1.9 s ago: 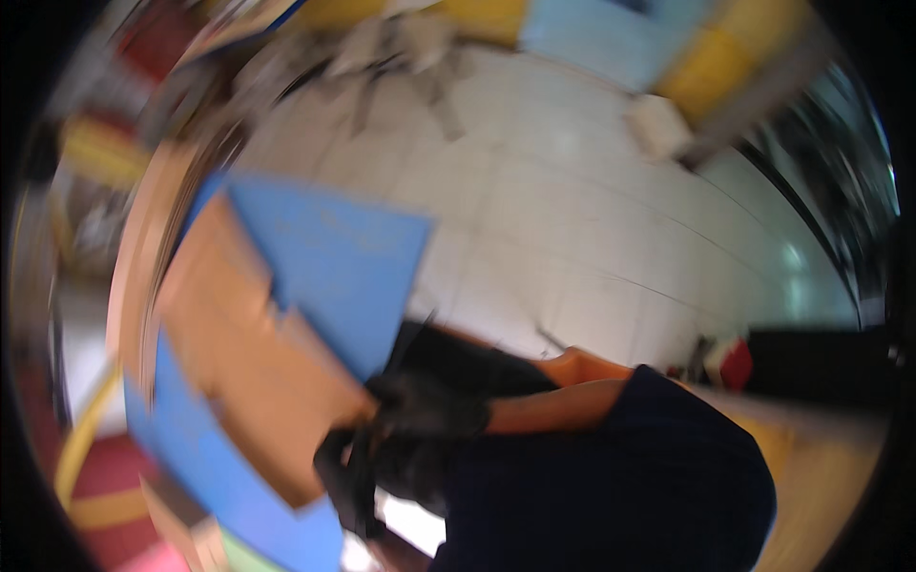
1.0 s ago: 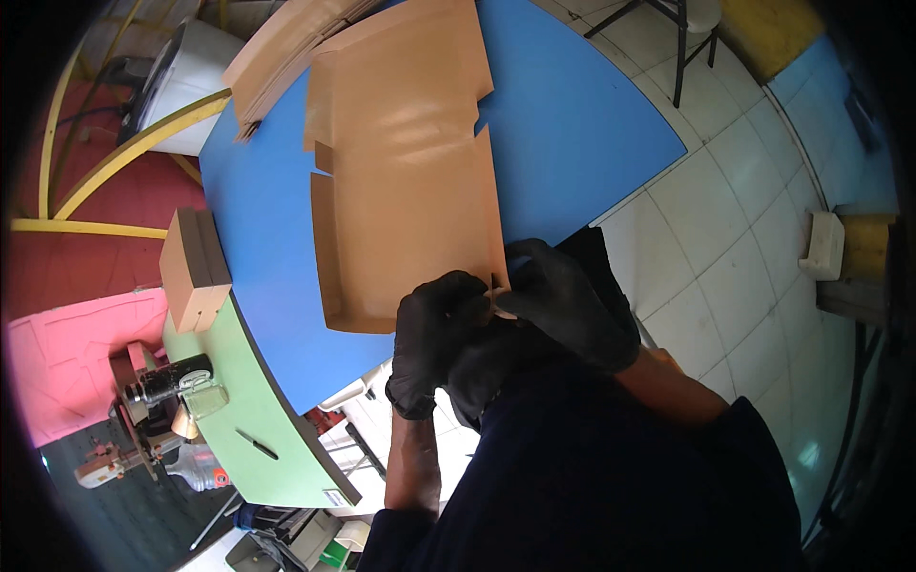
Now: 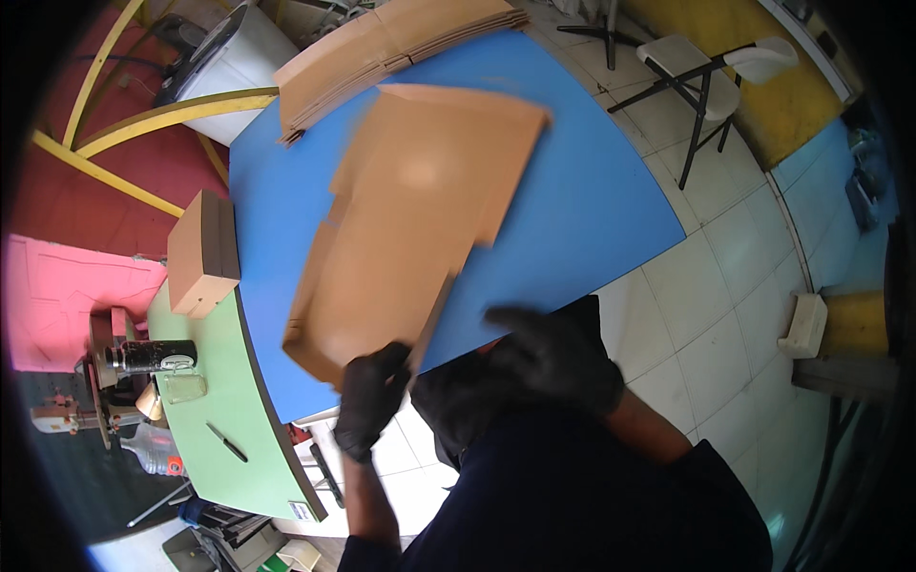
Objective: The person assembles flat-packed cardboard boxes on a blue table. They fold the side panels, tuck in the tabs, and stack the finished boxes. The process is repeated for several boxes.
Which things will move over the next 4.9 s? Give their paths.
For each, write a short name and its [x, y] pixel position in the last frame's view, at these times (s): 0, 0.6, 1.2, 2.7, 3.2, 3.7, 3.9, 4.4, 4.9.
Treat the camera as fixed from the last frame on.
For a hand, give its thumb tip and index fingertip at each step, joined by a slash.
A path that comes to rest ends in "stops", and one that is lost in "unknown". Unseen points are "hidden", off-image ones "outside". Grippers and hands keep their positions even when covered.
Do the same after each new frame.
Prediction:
brown cardboard box: [405, 229] [401, 274] [408, 259] [439, 248] [438, 252] [425, 255] [452, 280] [414, 217] [408, 229]
left hand: [405, 374]/[406, 353] [470, 338]/[477, 317] [538, 277]/[547, 259] [557, 233]/[556, 235] [569, 247]/[568, 249] [578, 284]/[573, 265] [586, 391]/[588, 382] [567, 344]/[558, 326] [502, 322]/[489, 324]
right hand: [511, 345]/[496, 309] [574, 297]/[557, 273] [583, 269]/[596, 229] [576, 262]/[593, 250] [578, 260]/[594, 241] [630, 226]/[642, 205] [597, 212]/[605, 178] [554, 284]/[552, 272] [512, 323]/[510, 294]

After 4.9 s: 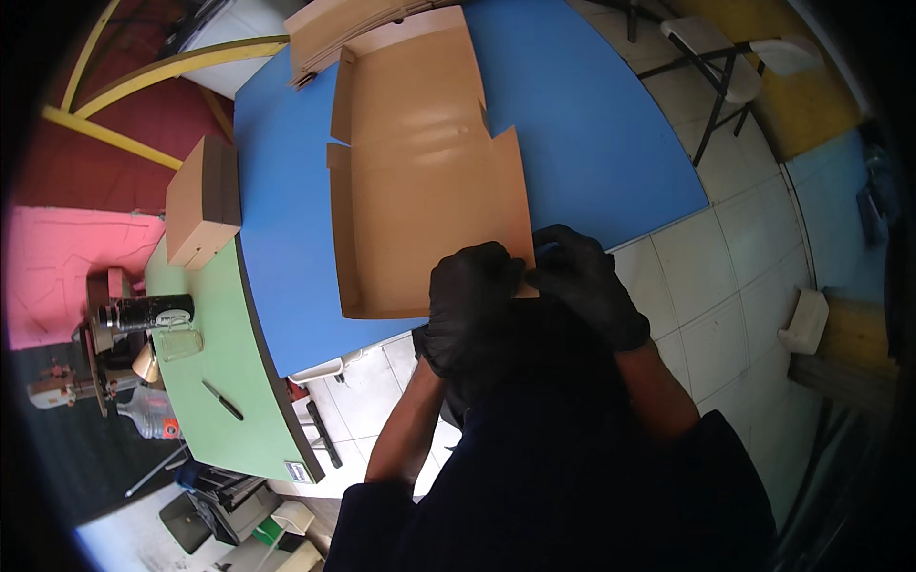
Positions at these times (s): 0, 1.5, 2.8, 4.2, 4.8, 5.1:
brown cardboard box: [425, 169] [430, 171] [474, 188] [478, 234] [433, 131] [399, 138]
left hand: [519, 272]/[505, 274] [499, 288]/[494, 276] [423, 199]/[408, 199] [403, 281]/[395, 273] [349, 192]/[321, 178] [480, 112]/[473, 126]
right hand: [531, 272]/[530, 243] [516, 267]/[518, 228] [515, 178]/[524, 158] [559, 188]/[560, 179] [510, 107]/[514, 107] [473, 114]/[474, 113]

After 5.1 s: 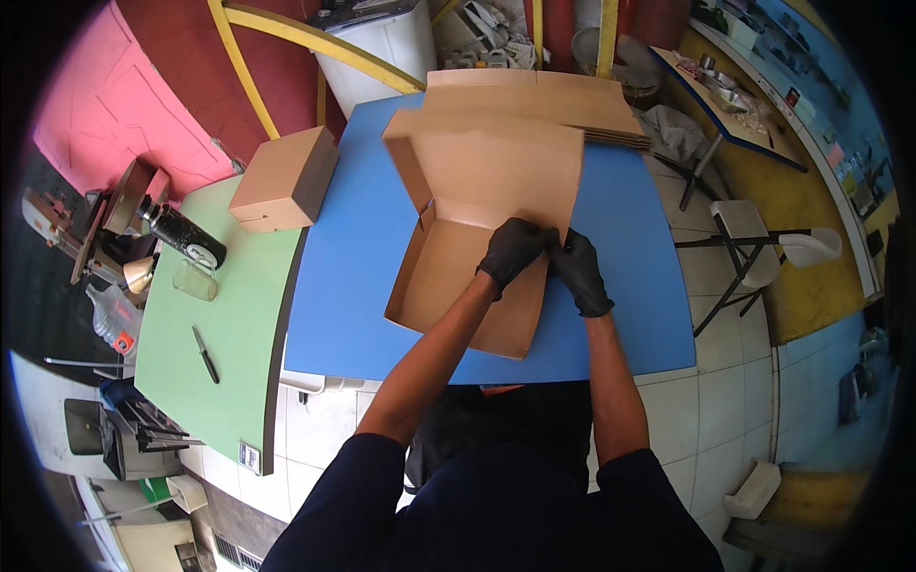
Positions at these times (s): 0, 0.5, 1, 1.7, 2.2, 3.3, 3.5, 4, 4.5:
brown cardboard box: [484, 229] [464, 239] [484, 205] [480, 208] [485, 204] [496, 209] [502, 212] [505, 201] [543, 213]
left hand: [554, 239]/[542, 246] [525, 242]/[527, 238] [540, 228]/[534, 237] [530, 233]/[534, 238] [543, 228]/[538, 235] [555, 240]/[555, 242] [555, 245]/[555, 244] [556, 243]/[550, 240] [473, 220]/[473, 227]
right hand: [548, 238]/[547, 237] [552, 252]/[553, 235] [545, 233]/[554, 224] [553, 242]/[553, 232] [558, 245]/[556, 232] [559, 243]/[561, 232] [566, 245]/[569, 234] [566, 266]/[565, 249] [610, 233]/[607, 219]

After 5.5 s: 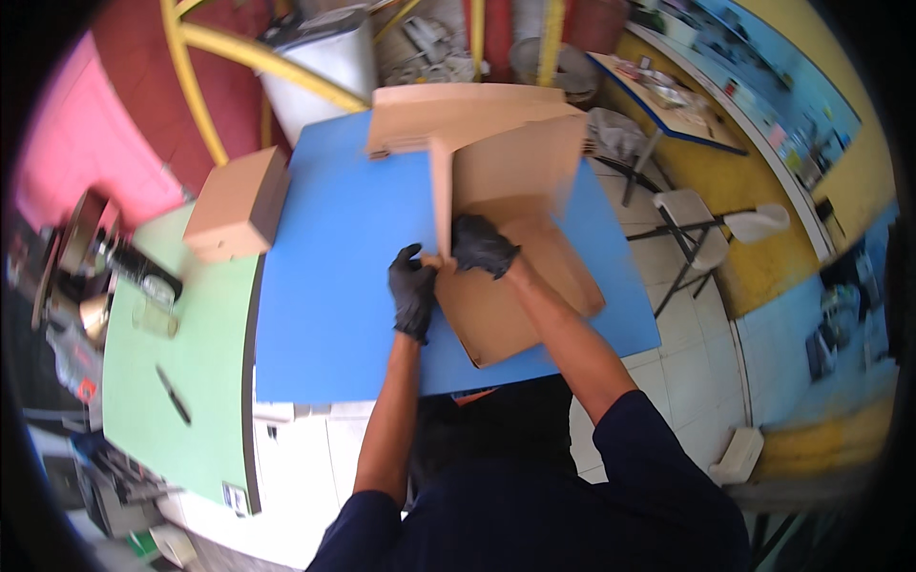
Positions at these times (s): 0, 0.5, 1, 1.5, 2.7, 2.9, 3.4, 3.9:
brown cardboard box: [512, 232] [521, 230] [518, 230] [518, 235] [519, 243] [506, 245] [501, 289] [496, 291]
left hand: [431, 262]/[418, 245] [445, 257]/[438, 252] [444, 256]/[437, 255] [446, 255]/[437, 254] [451, 268]/[431, 248] [452, 265]/[422, 225] [398, 261]/[419, 234] [444, 372]/[428, 325]
right hand: [444, 255]/[452, 250] [456, 253]/[458, 259] [453, 257]/[454, 261] [459, 258]/[458, 260] [449, 265]/[449, 268] [499, 253]/[514, 254] [571, 243]/[560, 224] [558, 350]/[556, 299]

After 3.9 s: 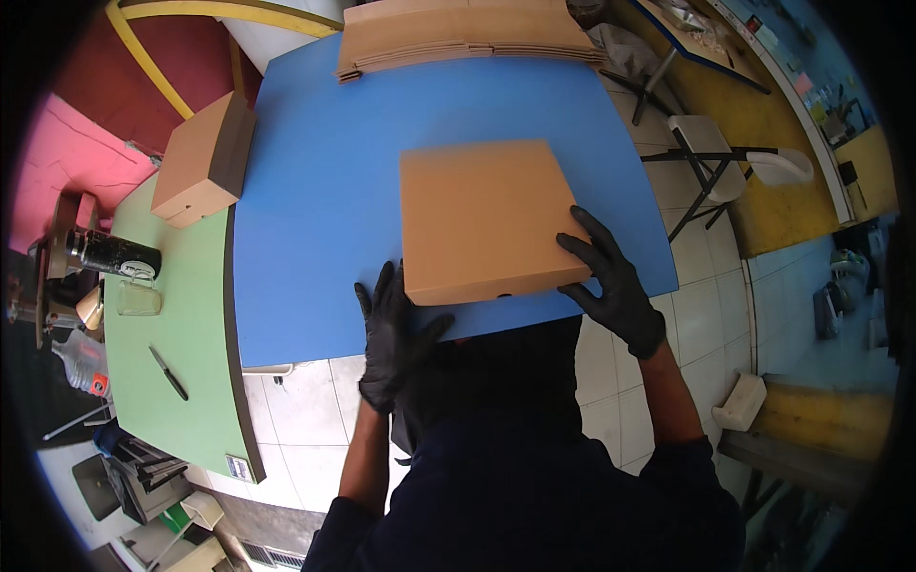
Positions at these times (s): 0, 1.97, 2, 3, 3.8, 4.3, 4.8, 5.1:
brown cardboard box: [490, 222] [384, 201] [363, 191] [165, 157] [178, 144] stops
flat cardboard box blank: [469, 26] [469, 26] [469, 26] [469, 26] [467, 23] [469, 25] outside [475, 154]
left hand: [435, 315]/[413, 263] [356, 271]/[337, 250] [337, 270]/[318, 250] [298, 279]/[291, 269] [295, 291]/[290, 280] [290, 292]/[288, 282] [283, 280]/[279, 272] [254, 284]/[259, 276]
right hand: [562, 290]/[561, 233] [499, 278]/[490, 248] [487, 274]/[475, 245] [212, 184]/[186, 160] [437, 48]/[435, 47] [439, 46]/[425, 45] [491, 1]/outside [555, 187]/[529, 172]

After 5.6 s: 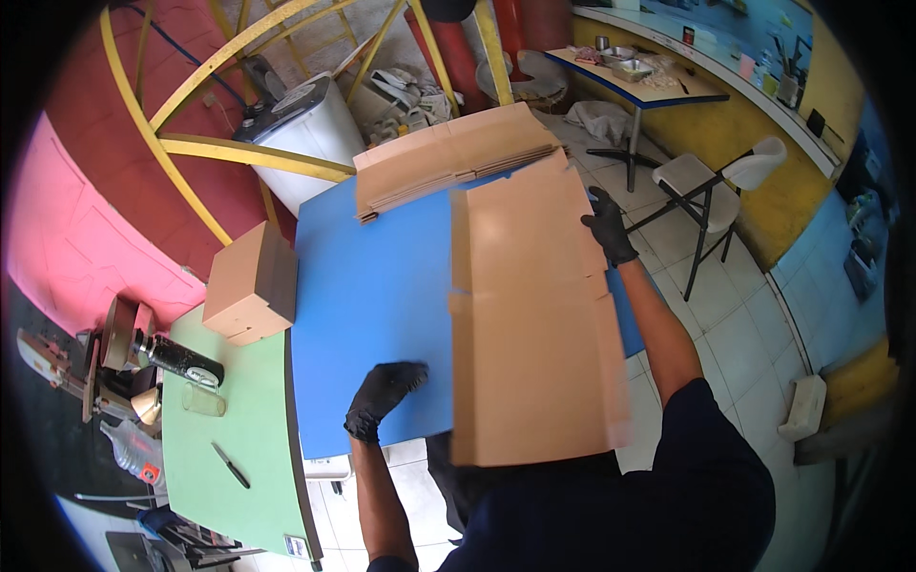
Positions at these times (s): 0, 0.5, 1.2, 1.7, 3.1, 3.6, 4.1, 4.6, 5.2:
flat cardboard box blank: [532, 307] [501, 268] [514, 332] [505, 342] [421, 327] [447, 392] [432, 370] [407, 390] [465, 311]
left hand: [424, 380]/[420, 364] [387, 196]/[377, 186] [365, 247]/[378, 228] [352, 207]/[330, 151] [249, 290]/[232, 253] [355, 327]/[350, 320] [305, 330]/[299, 313] [312, 328]/[311, 317] [346, 226]/[340, 227]
right hand: [580, 220]/[585, 191] [603, 159]/[634, 113] [436, 202]/[441, 178] [390, 216]/[388, 199] [567, 161]/[526, 119] [415, 291]/[389, 267] [532, 264]/[493, 228] [606, 273]/[558, 193] [646, 133]/[627, 78]

